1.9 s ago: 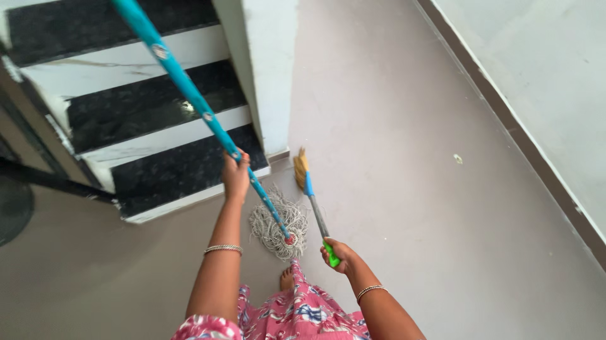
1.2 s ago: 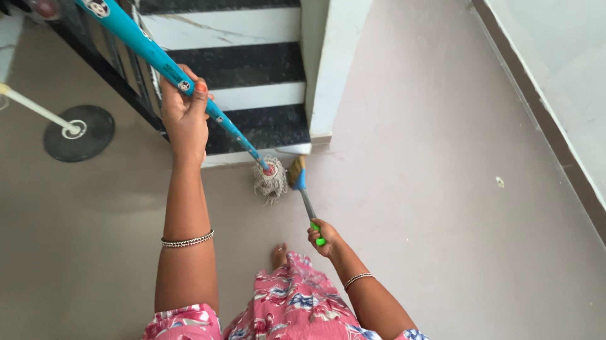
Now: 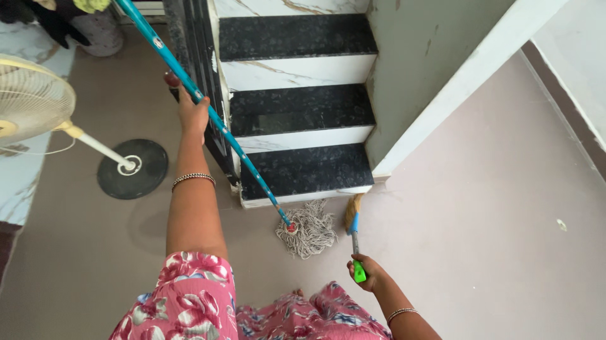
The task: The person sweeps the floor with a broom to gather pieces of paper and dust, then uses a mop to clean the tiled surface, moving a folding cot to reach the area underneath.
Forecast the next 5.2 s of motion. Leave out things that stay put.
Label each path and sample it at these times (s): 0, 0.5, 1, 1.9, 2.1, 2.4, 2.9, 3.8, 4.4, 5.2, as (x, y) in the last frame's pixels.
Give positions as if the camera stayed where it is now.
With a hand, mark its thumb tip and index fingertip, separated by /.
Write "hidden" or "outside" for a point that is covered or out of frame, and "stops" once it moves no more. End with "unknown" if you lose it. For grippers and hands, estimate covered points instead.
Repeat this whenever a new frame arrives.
string mop with teal handle: (229, 138) (248, 155) stops
grass broom with blue collar and green grip: (354, 233) (351, 231) (370, 240) outside outside outside outside (478, 252) (590, 306) (517, 201)
left hand: (207, 98)/(179, 79) (244, 136)/(232, 126) (378, 266)/(378, 272) outside outside outside outside (495, 311)/(490, 320) (535, 300)/(528, 303) (539, 249)/(535, 255)
right hand: (352, 253)/(351, 260) (349, 253)/(349, 261) (376, 267)/(370, 270) outside outside outside outside (487, 304)/(488, 307) (554, 308)/(544, 314) (530, 244)/(519, 247)

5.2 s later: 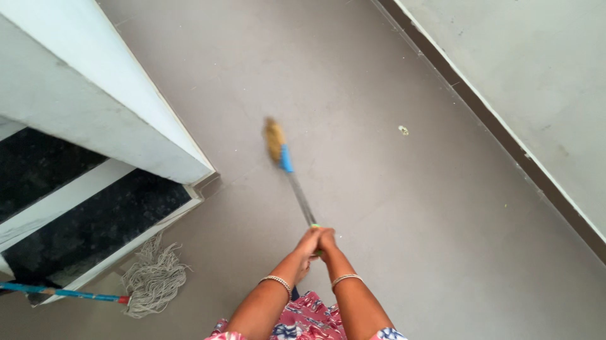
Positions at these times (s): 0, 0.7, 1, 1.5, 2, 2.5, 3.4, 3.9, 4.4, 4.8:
grass broom with blue collar and green grip: (293, 179) (328, 152) (240, 158) (271, 108) (267, 79) (219, 73) (194, 33) (186, 38) outside outside
left hand: (320, 229)/(325, 232) (326, 194)/(327, 194) (287, 167)/(293, 177) (300, 138)/(305, 146) (273, 114)/(276, 118) (270, 90)/(275, 97) (219, 50)/(230, 56) (213, 42)/(227, 49) (236, 7)/(241, 17) (206, 2)/(220, 13)
right hand: (316, 224)/(310, 229) (324, 200)/(327, 205) (277, 181)/(285, 188) (294, 138)/(299, 146) (272, 122)/(280, 126) (268, 95)/(268, 102) (240, 53)/(245, 60) (217, 45)/(222, 52) outside (205, 3)/(209, 8)

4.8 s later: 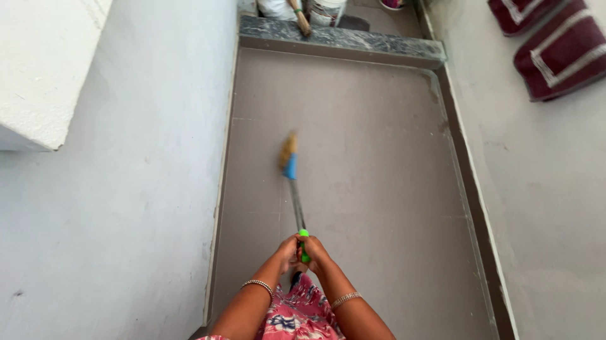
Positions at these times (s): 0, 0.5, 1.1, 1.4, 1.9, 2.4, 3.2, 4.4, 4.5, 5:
grass broom with blue collar and green grip: (294, 189) (289, 160) (370, 151) (289, 136) (320, 94) (350, 80) (338, 56) (303, 36) (321, 34) (390, 61)
left hand: (300, 234)/(307, 242) (319, 201)/(321, 204) (340, 178)/(341, 179) (316, 157)/(313, 160) (330, 125)/(332, 130) (325, 108)/(325, 114) (358, 79)/(357, 88) (330, 58)/(330, 69) (337, 60)/(337, 70) (346, 67)/(345, 76)
right hand: (297, 238)/(298, 244) (316, 196)/(326, 198) (354, 170)/(352, 174) (309, 162)/(311, 172) (330, 120)/(333, 125) (338, 110)/(341, 114) (355, 83)/(358, 87) (326, 60)/(335, 64) (334, 61)/(343, 68) (369, 64)/(367, 67)

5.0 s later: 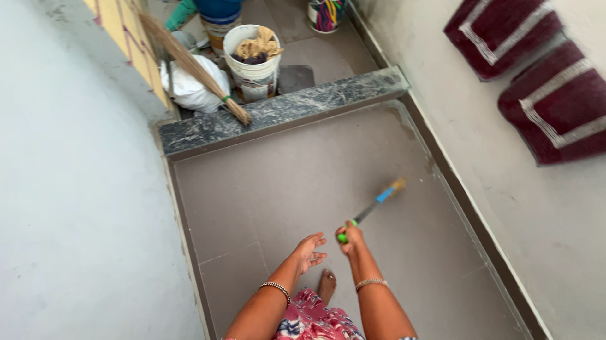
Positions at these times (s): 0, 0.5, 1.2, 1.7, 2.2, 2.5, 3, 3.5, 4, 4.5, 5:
grass broom with blue collar and green grip: (372, 206) (316, 201) (474, 269) (388, 169) (405, 152) (471, 216) (501, 268) (487, 282) outside (433, 337) outside
left hand: (319, 235)/(321, 235) (344, 242)/(344, 248) (426, 265)/(422, 266) (385, 187)/(390, 197) (407, 186)/(407, 195) (430, 230)/(428, 233) (457, 275)/(454, 276) outside outside outside outside
right hand: (346, 216)/(345, 220) (338, 244)/(350, 242) (440, 266)/(438, 269) (395, 214)/(401, 212) (412, 184)/(405, 186) (457, 250)/(450, 250) (458, 281)/(455, 282) (478, 328)/(475, 332) outside outside outside

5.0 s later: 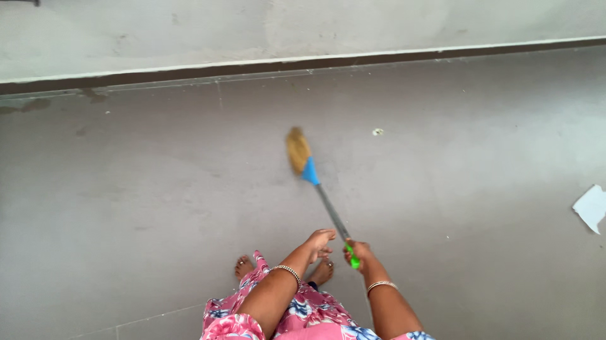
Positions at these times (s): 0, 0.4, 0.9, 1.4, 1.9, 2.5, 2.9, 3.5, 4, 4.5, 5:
grass broom with blue collar and green grip: (320, 191) (374, 187) (272, 231) (360, 218) (359, 225) (432, 236) (439, 196) (333, 165) (433, 146) (346, 103) (308, 104)
left hand: (334, 230)/(335, 231) (359, 223)/(362, 226) (293, 238)/(299, 244) (369, 255)/(369, 254) (371, 266)/(374, 275) (462, 264)/(458, 276) (426, 218)/(432, 228) (364, 178)/(370, 184) (407, 173)/(405, 176) (372, 138)/(373, 144) (346, 120)/(350, 127)
right hand: (345, 235)/(344, 244) (365, 225)/(366, 230) (313, 271)/(315, 255) (388, 258)/(393, 259) (375, 277)/(378, 274) (464, 275)/(470, 267) (429, 243)/(427, 236) (381, 199)/(382, 181) (424, 175)/(423, 183) (375, 152)/(377, 148) (341, 123)/(348, 118)

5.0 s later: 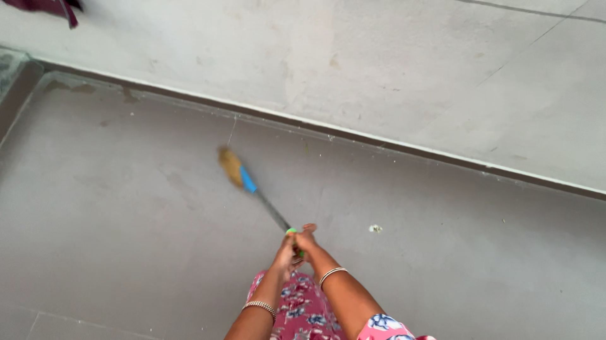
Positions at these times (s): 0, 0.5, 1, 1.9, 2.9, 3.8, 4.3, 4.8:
grass broom with blue collar and green grip: (261, 197) (419, 241) (323, 231) outside outside outside outside outside
left hand: (290, 233)/(297, 239) (365, 263)/(371, 261) (323, 275)/(322, 277) outside outside outside outside outside
right hand: (287, 232)/(305, 225) (401, 256)/(395, 260) (317, 285)/(324, 287) outside outside outside outside outside

